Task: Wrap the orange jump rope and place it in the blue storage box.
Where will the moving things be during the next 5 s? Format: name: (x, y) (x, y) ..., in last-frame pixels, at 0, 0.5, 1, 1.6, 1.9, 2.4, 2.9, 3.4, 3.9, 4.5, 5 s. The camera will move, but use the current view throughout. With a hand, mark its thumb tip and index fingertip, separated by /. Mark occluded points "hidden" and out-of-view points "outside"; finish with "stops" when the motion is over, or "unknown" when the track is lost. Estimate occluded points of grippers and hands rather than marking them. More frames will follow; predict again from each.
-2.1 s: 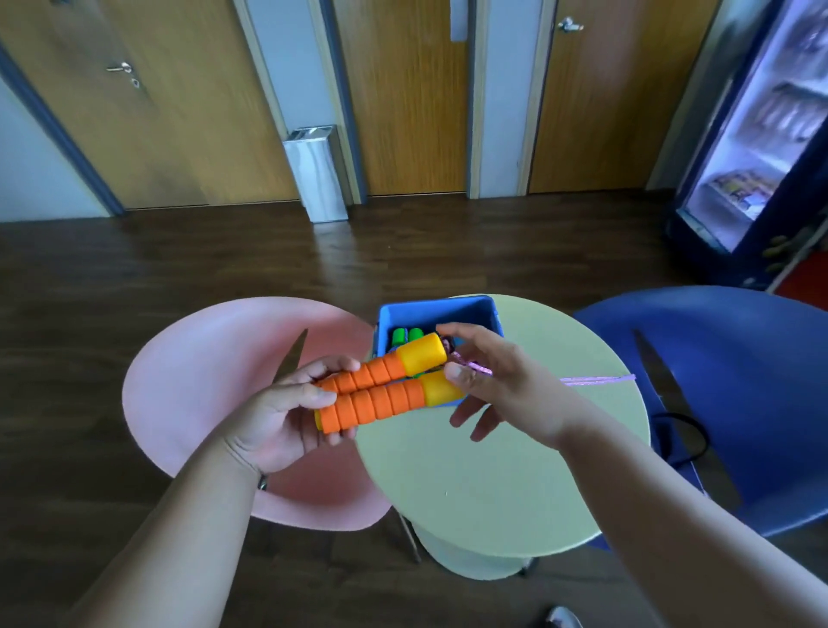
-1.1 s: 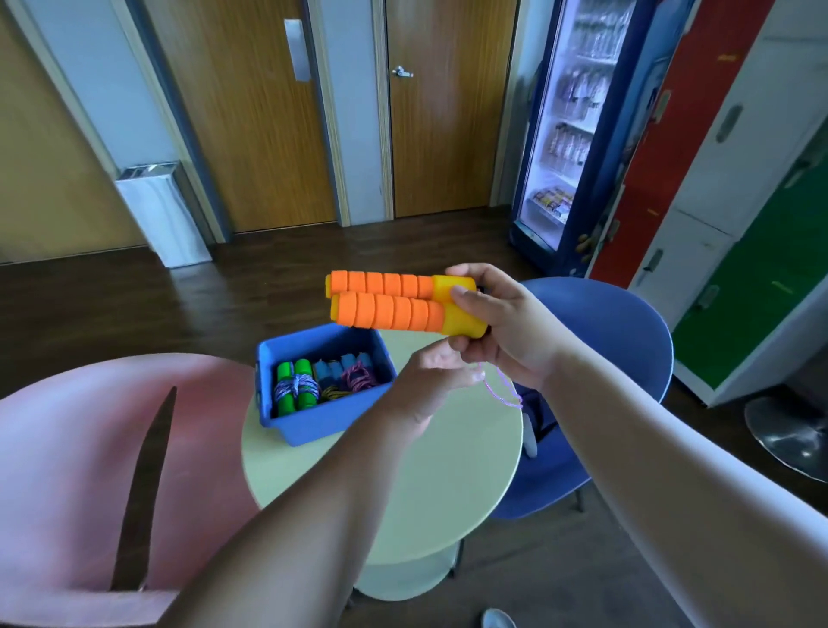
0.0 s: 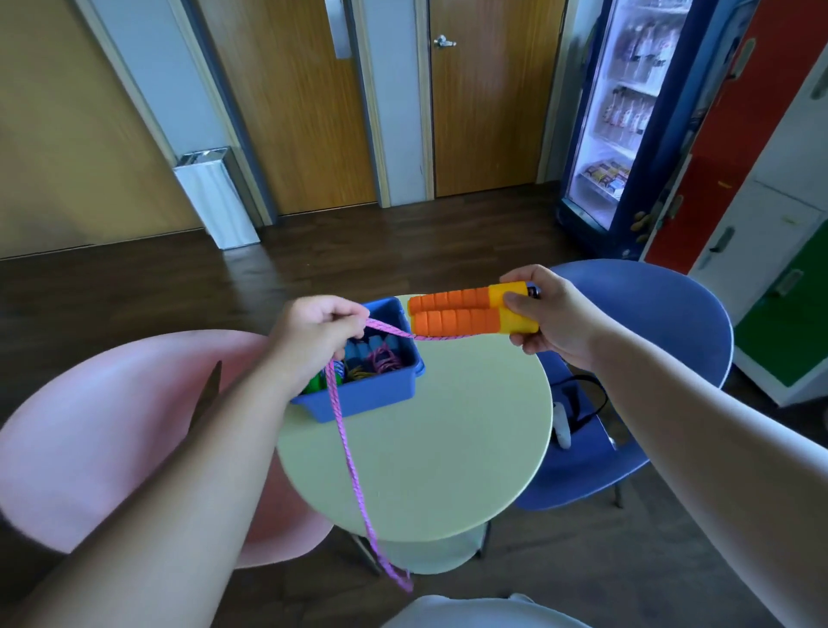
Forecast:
orange jump rope with pink cord: (468, 312) (451, 329) (403, 370) (397, 370) (392, 383) (426, 377) (402, 289) (401, 345) (398, 354) (415, 370) (444, 348)
left hand: (358, 323)/(368, 318) (365, 344)/(375, 340) (406, 276)/(421, 273) (409, 295)/(422, 298) (422, 292)/(433, 297) (373, 310)/(385, 311) (429, 352)/(434, 375) (416, 284)/(406, 308) (442, 294)/(428, 301) (406, 302)/(416, 298) (376, 284)/(381, 280)
right hand: (503, 295)/(501, 283) (484, 306)/(481, 296) (451, 320)/(436, 329) (414, 347)/(430, 328) (436, 358)/(407, 342) (454, 340)/(449, 336) (456, 267)/(448, 267) (433, 318)/(434, 315) (423, 341)/(423, 325) (452, 346)/(446, 334) (477, 329)/(466, 316)

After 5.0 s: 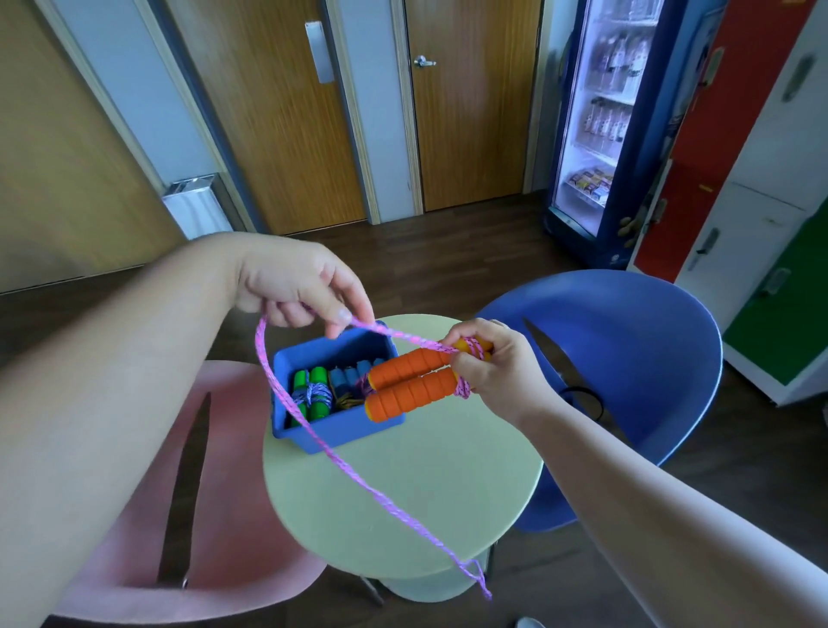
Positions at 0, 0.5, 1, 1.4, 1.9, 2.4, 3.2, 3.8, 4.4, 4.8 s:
orange jump rope with pink cord: (423, 381) (398, 390) (437, 303) (389, 365) (394, 361) (405, 391) (400, 317) (380, 410) (400, 416) (379, 411)
left hand: (350, 319)/(356, 314) (363, 285)/(379, 292) (393, 388)/(388, 414) (415, 288)/(422, 313) (399, 268)/(396, 293) (399, 294)/(392, 312) (431, 409)/(438, 436) (370, 350)/(377, 379) (350, 348)/(361, 343) (357, 332)/(360, 336)
right hand: (456, 359)/(443, 347) (439, 357)/(428, 353) (468, 289)/(455, 277) (418, 348)/(405, 341) (413, 343)/(425, 324) (424, 364)/(409, 344) (429, 301)/(428, 286) (373, 407)/(385, 382) (421, 397)/(410, 378) (413, 378)/(408, 363)

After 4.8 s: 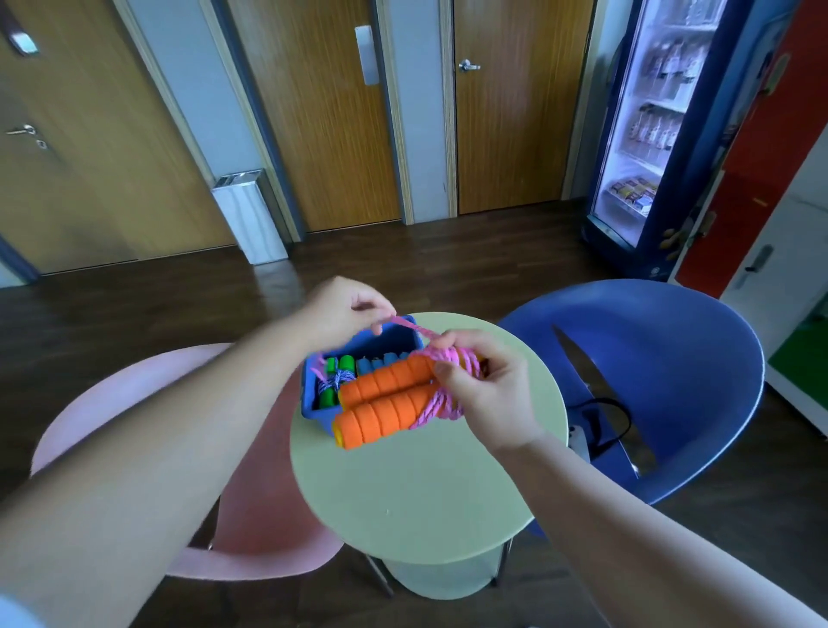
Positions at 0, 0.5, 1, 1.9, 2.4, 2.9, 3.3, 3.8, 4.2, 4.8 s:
orange jump rope with pink cord: (404, 395) (448, 278) (419, 359) (458, 364) (443, 342) (439, 335) (430, 337) (428, 339) (413, 355) (409, 362)
left hand: (388, 320)/(390, 324) (465, 381)/(470, 415) (421, 283)/(418, 313) (385, 325)/(390, 325) (374, 373)/(384, 369) (398, 370)/(411, 375) (429, 379)/(438, 387) (456, 406)/(464, 422) (381, 309)/(393, 334) (410, 348)/(377, 348)
right hand: (439, 364)/(436, 349) (480, 257)/(479, 243) (434, 339)/(441, 322) (492, 344)/(482, 324) (485, 325)/(478, 306) (480, 313)/(471, 305) (471, 312)/(461, 309) (463, 316)/(455, 310) (430, 332)/(436, 300) (427, 345)/(439, 325)

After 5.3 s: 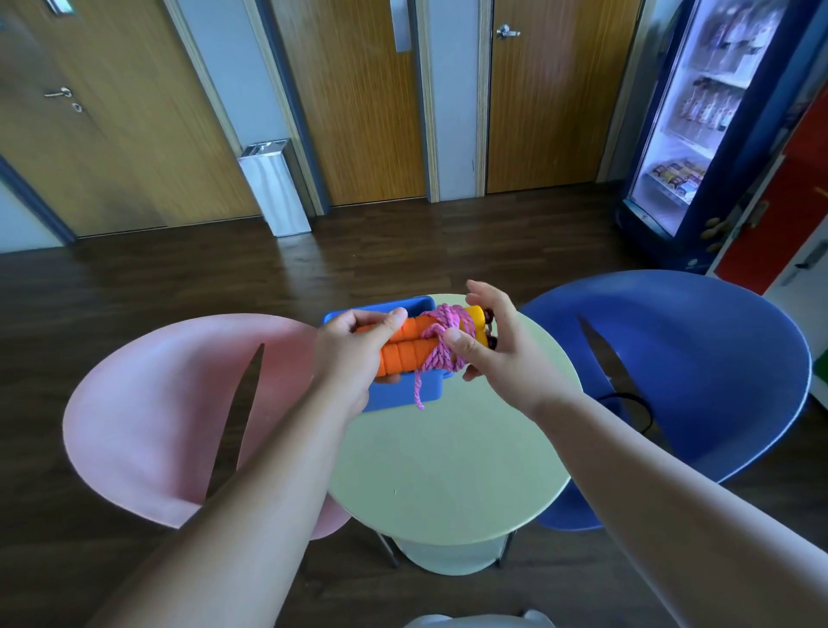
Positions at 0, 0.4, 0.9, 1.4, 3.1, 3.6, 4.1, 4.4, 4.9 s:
orange jump rope with pink cord: (424, 341) (426, 329) (413, 329) (393, 338) (420, 380) (449, 397) (461, 381) (454, 390) (467, 378)
left hand: (404, 309)/(390, 323) (381, 287)/(390, 300) (371, 292)/(366, 293) (341, 300)/(343, 314) (369, 317)/(371, 326) (422, 406)/(400, 384) (440, 378)/(432, 352) (416, 357)/(415, 367) (459, 333)/(452, 308)
right hand: (449, 329)/(464, 290) (468, 303)/(457, 316) (469, 282)/(469, 319) (443, 320)/(464, 306) (485, 380)/(481, 372) (505, 359)/(482, 365) (511, 352)/(509, 337) (481, 373)/(481, 350) (484, 364)/(495, 349)

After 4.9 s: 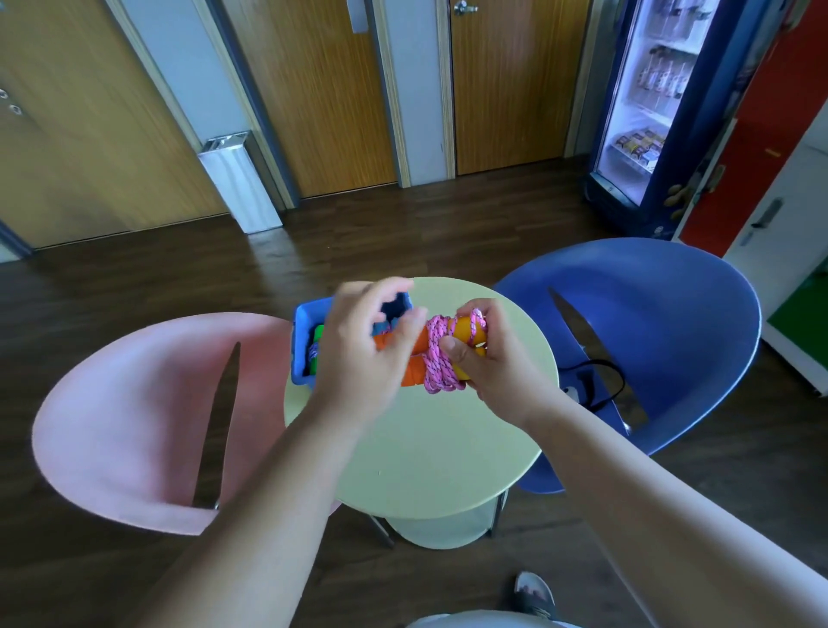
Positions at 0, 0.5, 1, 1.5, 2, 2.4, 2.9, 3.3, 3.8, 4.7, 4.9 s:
orange jump rope with pink cord: (431, 352) (447, 349) (426, 338) (401, 368) (404, 367) (398, 341) (378, 315) (363, 309) (361, 338) (363, 349) (417, 416)
blue storage box: (339, 337) (339, 337) (339, 337) (339, 337) (339, 337) (339, 337) (339, 337) (339, 337) (339, 337) (339, 337) (283, 288)
left hand: (415, 308)/(408, 285) (444, 326)/(446, 323) (401, 333)/(373, 331) (347, 320)/(354, 332) (354, 319)/(360, 345) (351, 321)/(354, 340) (383, 324)/(369, 323) (320, 325)/(317, 315) (311, 350)/(301, 329) (304, 352)/(296, 327) (300, 344)/(292, 325)
right hand: (446, 337)/(456, 323) (453, 333)/(471, 315) (455, 310)/(465, 303) (437, 331)/(440, 327) (438, 342)/(421, 323) (447, 322)/(460, 311) (368, 297)/(389, 301) (351, 295)/(366, 285) (357, 319)/(367, 312) (348, 337)/(361, 322) (371, 320)/(381, 298)

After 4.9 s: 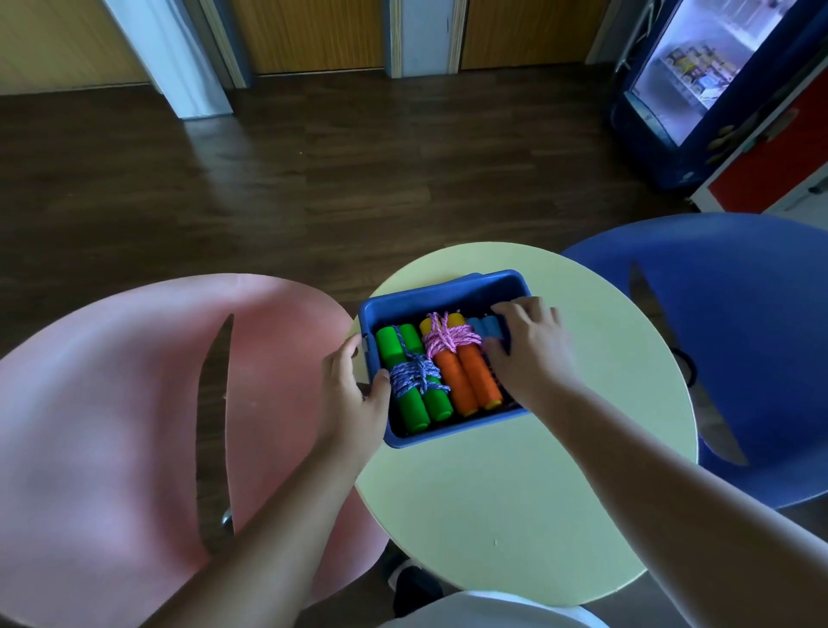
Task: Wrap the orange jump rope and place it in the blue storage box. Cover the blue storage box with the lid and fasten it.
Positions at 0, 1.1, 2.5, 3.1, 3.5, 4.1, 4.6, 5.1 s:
blue storage box: (455, 359) (532, 419) (560, 502) stops
blue lid with black handle: (466, 277) (466, 277) (466, 277) (450, 340) (454, 328) (555, 364) (606, 495) (606, 514)
left hand: (383, 372)/(362, 337) (461, 448)/(438, 404) (414, 426)/(393, 402) (384, 360)/(369, 340) (378, 368)/(379, 345) (446, 413)/(431, 375) (489, 542)/(492, 501) (480, 550)/(509, 527)
right hand: (491, 339)/(499, 302) (623, 389)/(613, 360) (599, 338)/(584, 325) (512, 332)/(495, 302) (533, 311)/(506, 287) (648, 352)/(622, 310) (696, 468)/(660, 414) (714, 483)/(665, 437)

